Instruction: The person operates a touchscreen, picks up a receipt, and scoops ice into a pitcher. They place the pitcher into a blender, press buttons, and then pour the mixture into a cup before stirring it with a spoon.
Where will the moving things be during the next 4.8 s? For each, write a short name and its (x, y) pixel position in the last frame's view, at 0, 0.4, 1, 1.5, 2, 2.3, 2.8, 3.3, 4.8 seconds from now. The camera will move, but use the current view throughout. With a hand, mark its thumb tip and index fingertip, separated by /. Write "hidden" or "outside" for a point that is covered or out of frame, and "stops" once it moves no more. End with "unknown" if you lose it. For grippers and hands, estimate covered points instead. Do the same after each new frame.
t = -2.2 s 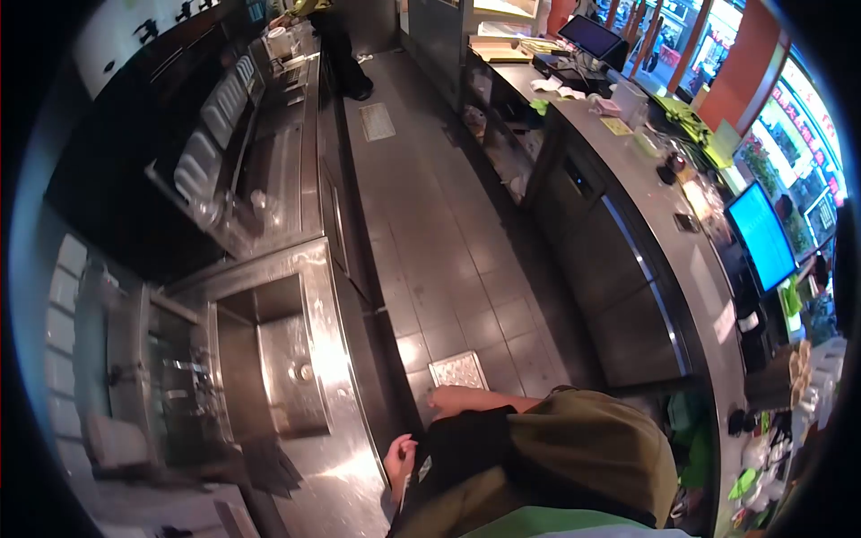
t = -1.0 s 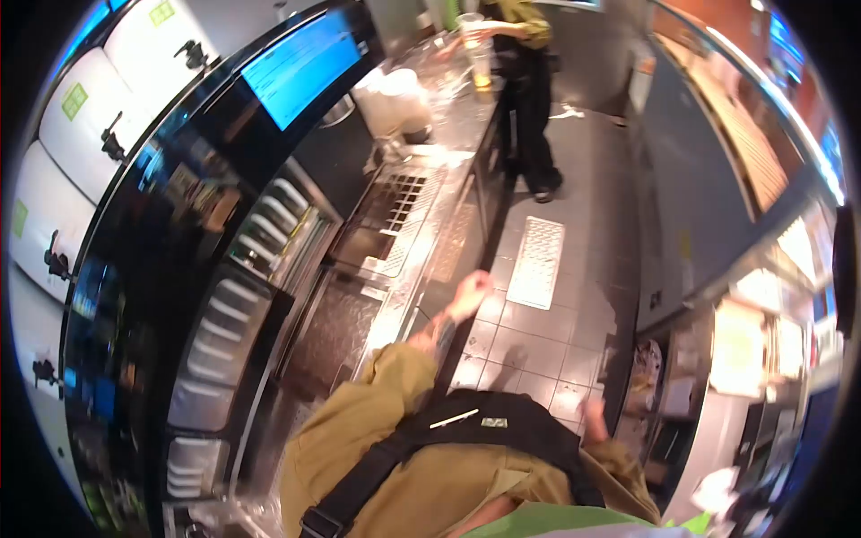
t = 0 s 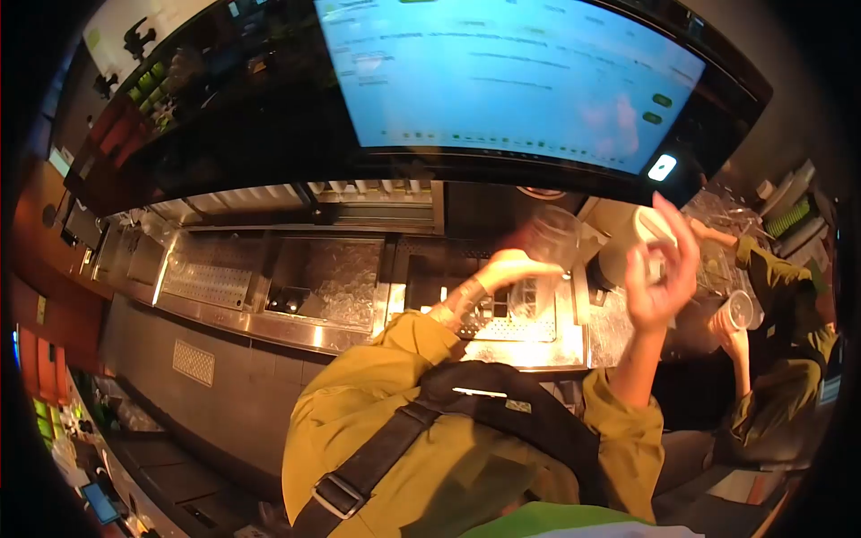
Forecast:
tall clear shaker cup: (542, 258) (536, 235) (532, 233) (520, 240) stops
left hand: (553, 278)/(548, 247) (550, 246)/(540, 197) (546, 245)/(537, 198) (533, 262)/(511, 217) (535, 261)/(508, 217) (535, 261)/(508, 218) (534, 261)/(505, 219) stops
right hand: (636, 251)/(669, 216) (620, 216)/(673, 148) (576, 328)/(602, 303) (526, 389)/(558, 369) (523, 390)/(556, 368) (522, 391)/(556, 368) (523, 392)/(556, 369) (521, 395)/(555, 370) (532, 393)/(555, 370)

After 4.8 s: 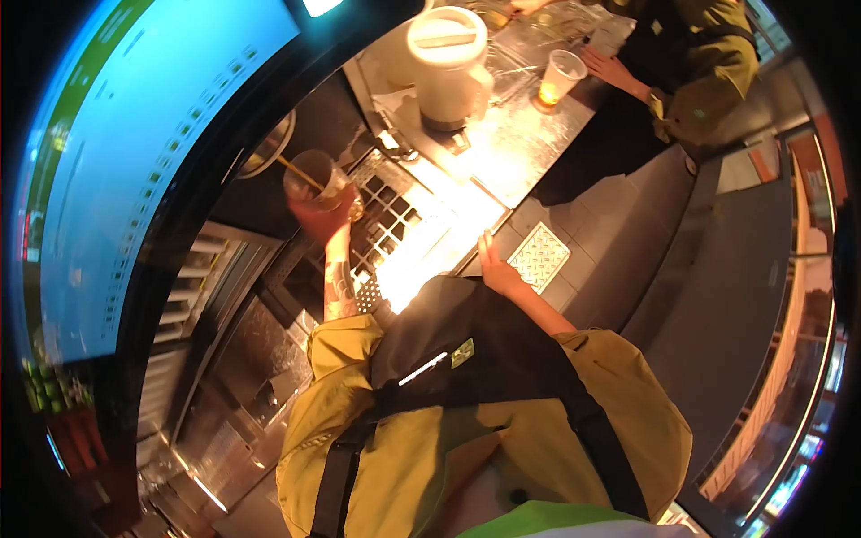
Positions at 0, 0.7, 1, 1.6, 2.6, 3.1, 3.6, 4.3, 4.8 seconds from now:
translucent plastic pitcher: (390, 59) (390, 59) (390, 59) (390, 59) (427, 8) outside (659, 88) (583, 132) (595, 144)
round white pitcher lid: hidden hidden (397, 2) (397, 2) (529, 145) (507, 144) stops
long metal slotted spoon: hidden hidden hidden hidden hidden hidden (694, 142) (617, 116) (619, 110)
left hand: (350, 187)/(298, 183) (350, 187)/(296, 183) (375, 212)/(330, 215) (511, 37)/(502, 27) (547, 152)/(541, 150) (609, 105)/(596, 83) (682, 150)/(681, 142) (605, 169)/(599, 171) (610, 185)/(600, 181)
right hand: (485, 276)/(483, 237) (528, 176)/(537, 165) (544, 97)/(568, 79) (530, 110)/(543, 89) (429, 4)/(438, 12) outside (713, 86)/(702, 89) (608, 129)/(607, 122) (635, 133)/(625, 125)

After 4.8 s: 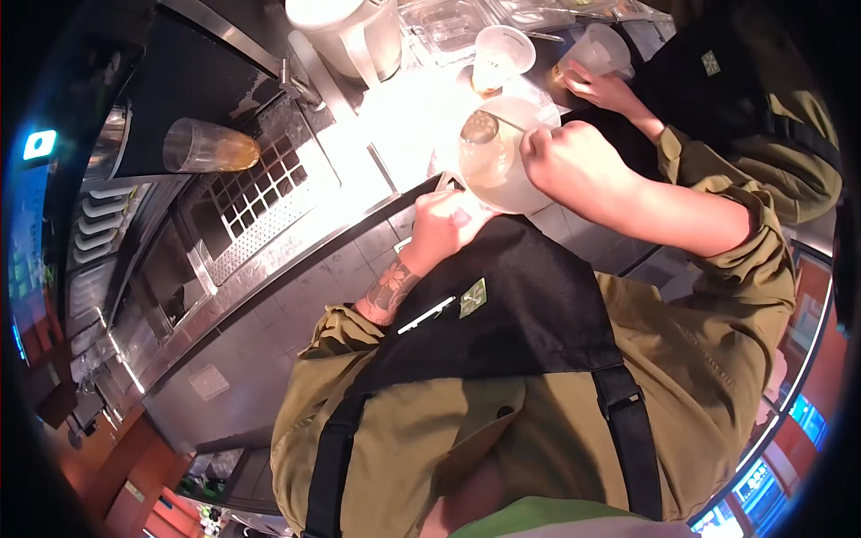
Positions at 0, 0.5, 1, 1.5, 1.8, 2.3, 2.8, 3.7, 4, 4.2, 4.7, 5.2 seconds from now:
translucent plastic pitcher: (504, 151) (512, 168) (519, 173) (523, 176) (520, 165) (503, 143) (512, 158) (518, 168) (519, 170) (520, 170) (514, 162) (501, 142)
long metal slotted spoon: (509, 125) (524, 151) (528, 149) (549, 149) (567, 145) (595, 137) (528, 151) (537, 157) (541, 156) (544, 153) (557, 138) (603, 133)
left hand: (492, 216)/(477, 206) (493, 221)/(484, 212) (496, 222)/(484, 213) (498, 222)/(483, 211) (495, 213)/(482, 199) (493, 195)/(482, 188) (495, 209)/(491, 197) (499, 218)/(479, 204) (501, 220)/(481, 203) (501, 220)/(482, 202) (490, 211)/(476, 194) (490, 194)/(485, 181)
right hand: (551, 163)/(543, 144) (538, 192)/(527, 178) (533, 181)/(536, 172) (547, 138)/(544, 146) (569, 125)/(565, 133) (599, 112)/(602, 122) (543, 182)/(543, 170) (524, 158)/(531, 152) (526, 156)/(532, 155) (531, 151)/(533, 150) (555, 128)/(553, 125) (605, 98)/(605, 112)

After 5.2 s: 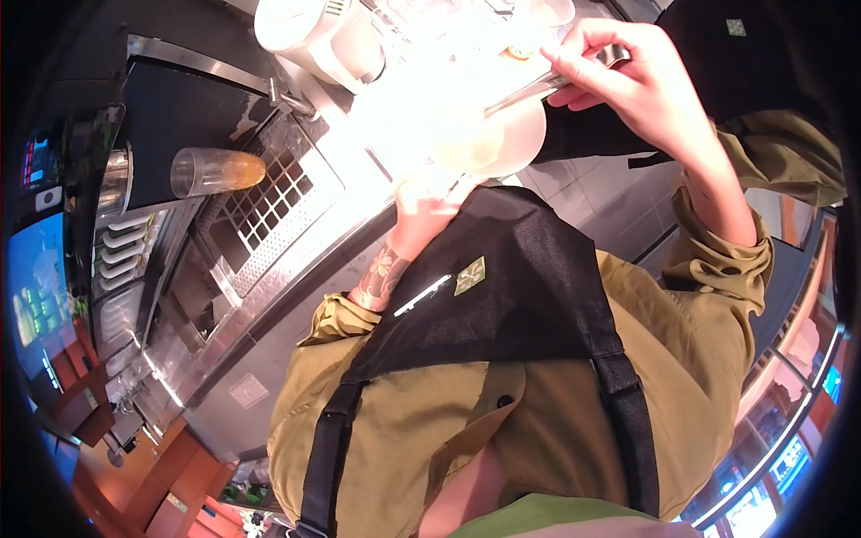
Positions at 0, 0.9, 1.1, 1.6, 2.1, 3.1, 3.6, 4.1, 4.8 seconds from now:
translucent plastic pitcher: (482, 125) (462, 110) (458, 109) (460, 111) (514, 146) (526, 164) (521, 157) (510, 136) (495, 111)
long metal slotted spoon: (531, 89) outside (533, 42) (557, 33) (526, 140) (522, 141) (523, 138) (544, 117) (590, 92)
left hand: (477, 179)/(469, 166) (467, 166)/(460, 156) (462, 167)/(455, 159) (467, 169)/(463, 157) (492, 197)/(493, 188) (499, 209)/(486, 199) (496, 205)/(483, 196) (493, 183)/(489, 172) (488, 156)/(488, 145)
right hand: (554, 56)/(562, 71) (646, 12)/(637, 6) (579, 89)/(568, 72) (619, 114)/(609, 96) (577, 200)/(567, 182) (532, 142)/(529, 142) (536, 134)/(531, 134) (572, 94)/(567, 97) (635, 55)/(640, 78)

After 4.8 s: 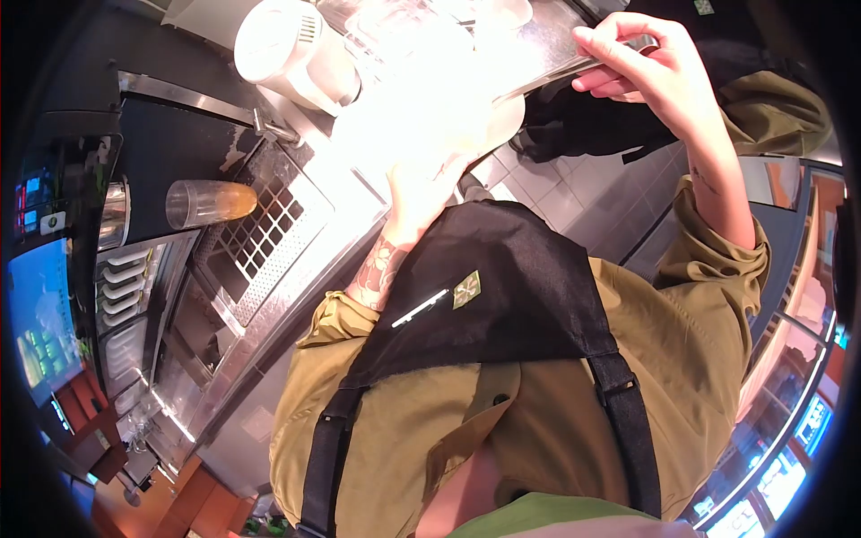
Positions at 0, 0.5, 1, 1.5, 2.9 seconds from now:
translucent plastic pitcher: (465, 114) (484, 94) (503, 82) (509, 104) outside
long metal slotted spoon: (545, 78) (582, 49) (605, 12) (548, 33) hidden
left hand: (464, 157)/(463, 147) (485, 123)/(477, 114) (519, 103)/(509, 99) (515, 135)/(508, 129) unknown
right hand: (580, 35)/(590, 57) (637, 12)/(638, 32) outside (589, 98)/(575, 75) (389, 182)/(386, 157)

